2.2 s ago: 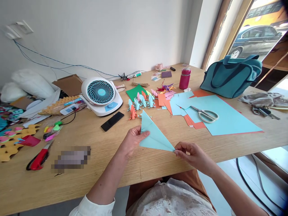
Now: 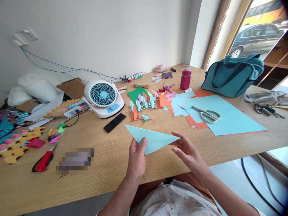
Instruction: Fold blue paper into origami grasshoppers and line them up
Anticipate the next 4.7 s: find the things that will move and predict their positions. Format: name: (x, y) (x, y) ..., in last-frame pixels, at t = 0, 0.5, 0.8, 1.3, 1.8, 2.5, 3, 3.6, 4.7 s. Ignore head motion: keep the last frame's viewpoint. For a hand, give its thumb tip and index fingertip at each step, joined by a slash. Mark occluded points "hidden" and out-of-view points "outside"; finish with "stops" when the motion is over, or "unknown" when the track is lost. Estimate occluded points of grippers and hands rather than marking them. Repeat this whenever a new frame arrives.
folded light blue origami paper: (151, 139) (162, 143) (164, 143) (172, 149) (175, 154) (167, 152) (168, 150) (170, 148) (166, 145)
left hand: (147, 138)/(147, 135) (158, 142)/(158, 138) (159, 142)/(159, 139) (161, 146)/(151, 135) (159, 147)/(159, 139) (156, 145)/(156, 132) (165, 147)/(162, 150) (167, 142)/(166, 144) (164, 137)/(164, 138)
right hand: (173, 147)/(171, 135) (167, 143)/(164, 140) (166, 144)/(164, 139) (180, 148)/(172, 147) (177, 150)/(172, 149) (170, 141)/(166, 135) (177, 143)/(170, 139) (171, 138)/(171, 137) (173, 141)/(166, 136)

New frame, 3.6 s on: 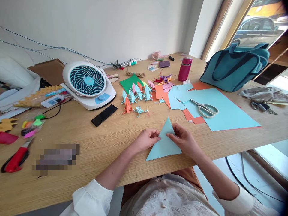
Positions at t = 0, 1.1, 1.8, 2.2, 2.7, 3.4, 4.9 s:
folded light blue origami paper: (166, 144) (161, 141) (160, 140) (159, 139) (163, 139) (166, 131) (167, 136)
left hand: (162, 138)/(162, 140) (159, 133)/(160, 133) (163, 128)/(163, 132) (163, 126)/(163, 130) (165, 130)/(167, 131) (160, 134)/(157, 132) (160, 134)/(158, 134)
right hand: (168, 134)/(167, 132) (169, 137)/(162, 132) (173, 141)/(158, 137) (169, 144)/(156, 139) (171, 131)/(168, 128) (172, 131)/(171, 126) (165, 134)/(167, 132)

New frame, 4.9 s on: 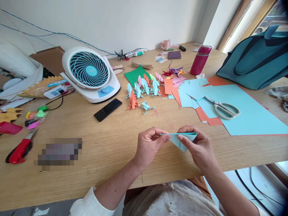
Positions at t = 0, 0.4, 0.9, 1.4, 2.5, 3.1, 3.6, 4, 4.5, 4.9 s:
folded light blue origami paper: (181, 140) (181, 139) (183, 141) (185, 141) (184, 123) (197, 129) (196, 135) (194, 138) (194, 140) (194, 141)
left hand: (173, 137)/(169, 136) (172, 137)/(169, 136) (174, 138)/(171, 139) (172, 138)/(170, 140) (173, 129)/(168, 136) (181, 136)/(179, 141) (182, 136)/(182, 141) (184, 137)/(192, 133) (173, 137)/(180, 142) (174, 139)/(179, 145)
right hand: (178, 136)/(180, 134) (177, 136)/(180, 133) (177, 136)/(179, 134) (175, 137)/(177, 140) (176, 133)/(175, 134) (185, 134)/(182, 134) (179, 142)/(177, 141) (178, 148)/(175, 144) (179, 148)/(177, 146) (178, 149)/(176, 148)

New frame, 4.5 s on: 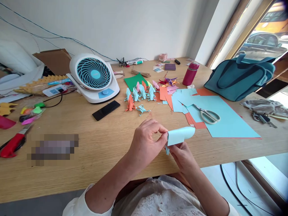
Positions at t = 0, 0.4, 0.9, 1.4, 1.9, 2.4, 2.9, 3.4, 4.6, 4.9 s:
folded light blue origami paper: (179, 136) (179, 136) (186, 137) (186, 139) (175, 133) (175, 136) (176, 138) (177, 138) (174, 135) (172, 138)
left hand: (163, 132)/(167, 136) (163, 134)/(166, 138) (173, 139)/(173, 141) (175, 139)/(175, 141) (173, 136)/(167, 137) (172, 139)/(166, 137) (167, 141)/(171, 138) (174, 139)/(174, 139) (167, 141)/(167, 143) (166, 138)/(163, 142)
right hand: (167, 143)/(166, 142) (167, 144)/(165, 144) (169, 144)/(167, 142) (169, 145)/(167, 144) (165, 141)/(163, 143) (164, 144)/(163, 146) (165, 145)/(163, 146) (165, 146)/(163, 147) (164, 143)/(162, 145) (163, 147)/(161, 149)

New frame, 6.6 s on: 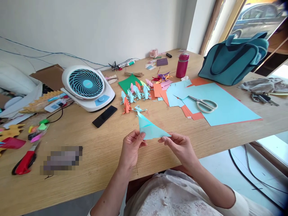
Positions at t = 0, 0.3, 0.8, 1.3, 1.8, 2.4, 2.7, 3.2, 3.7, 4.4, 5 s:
folded light blue origami paper: (149, 129) (149, 132) (149, 132) (150, 133) (154, 132) (157, 131) (157, 132) (158, 132) (158, 135) stops
left hand: (147, 134)/(144, 136) (148, 137)/(146, 140) (155, 141)/(151, 143) (156, 141)/(152, 144) (160, 140)/(158, 143) (157, 142)/(155, 144) (156, 140)/(153, 146) (158, 141)/(156, 145) (158, 142)/(155, 143) (160, 141)/(157, 143) (157, 141)/(153, 145)
right hand: (162, 138)/(160, 142) (163, 136)/(161, 143) (163, 137)/(163, 144) (163, 136)/(164, 145) (158, 141)/(158, 142) (160, 136)/(163, 142) (160, 138)/(164, 143) (157, 142)/(160, 145) (157, 143)/(161, 150) (157, 147)/(161, 148) (157, 146)/(159, 149)

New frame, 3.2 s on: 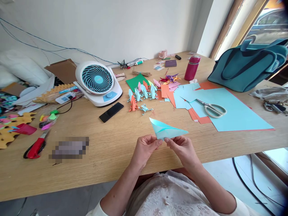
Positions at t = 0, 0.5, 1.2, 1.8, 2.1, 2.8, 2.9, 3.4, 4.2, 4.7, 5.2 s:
folded light blue origami paper: (165, 131) (164, 134) (164, 135) (164, 136) (164, 135) (166, 135) (167, 135) (168, 136) (166, 136) (168, 146) (170, 141)
left hand: (164, 140)/(162, 144) (164, 140)/(161, 142) (166, 140)/(163, 142) (164, 140)/(158, 143) (164, 141)/(159, 135) (160, 139)/(155, 129) (161, 140)/(156, 130) (163, 141)/(158, 132) (160, 136)/(155, 130) (167, 141)/(164, 133) (166, 141)/(169, 141)
right hand: (163, 140)/(166, 144) (163, 142)/(167, 149) (163, 146)/(166, 148) (163, 145)/(165, 148) (163, 145)/(163, 147) (165, 143)/(163, 146) (164, 144)/(162, 143) (163, 143)/(162, 142) (170, 140)/(169, 136) (177, 149)/(176, 148) (178, 150)/(170, 144)

